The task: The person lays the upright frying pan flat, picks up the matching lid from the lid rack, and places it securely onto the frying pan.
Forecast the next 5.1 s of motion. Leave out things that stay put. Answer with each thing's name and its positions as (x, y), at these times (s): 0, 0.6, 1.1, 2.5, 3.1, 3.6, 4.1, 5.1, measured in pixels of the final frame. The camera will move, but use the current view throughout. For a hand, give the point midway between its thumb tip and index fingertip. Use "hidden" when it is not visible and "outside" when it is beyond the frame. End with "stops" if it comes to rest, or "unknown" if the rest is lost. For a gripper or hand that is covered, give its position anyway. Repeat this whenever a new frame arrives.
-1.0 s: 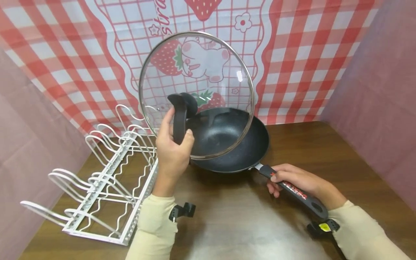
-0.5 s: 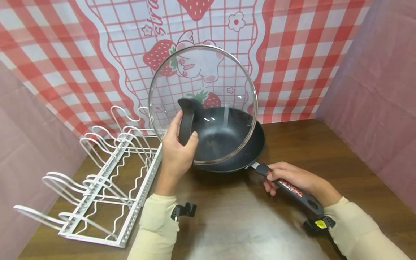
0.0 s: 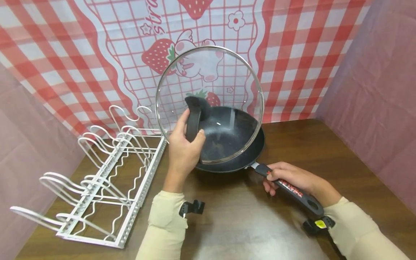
glass pan lid with black handle: (210, 105) (217, 110) (219, 115) (218, 121) (217, 124) (218, 128) (219, 132) (219, 137)
left hand: (201, 120) (207, 120) (211, 122) (220, 125) (222, 123) (221, 126) (223, 128) (218, 132)

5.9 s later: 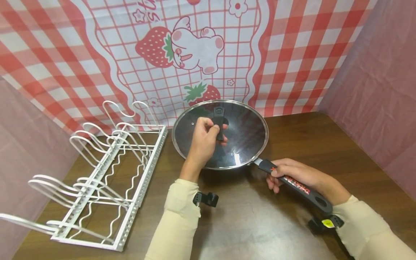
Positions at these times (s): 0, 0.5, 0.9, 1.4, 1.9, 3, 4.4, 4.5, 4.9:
left hand: (219, 126) (218, 123) (220, 123) (222, 124) (219, 122) (219, 123) (216, 121) (215, 121) (211, 123)

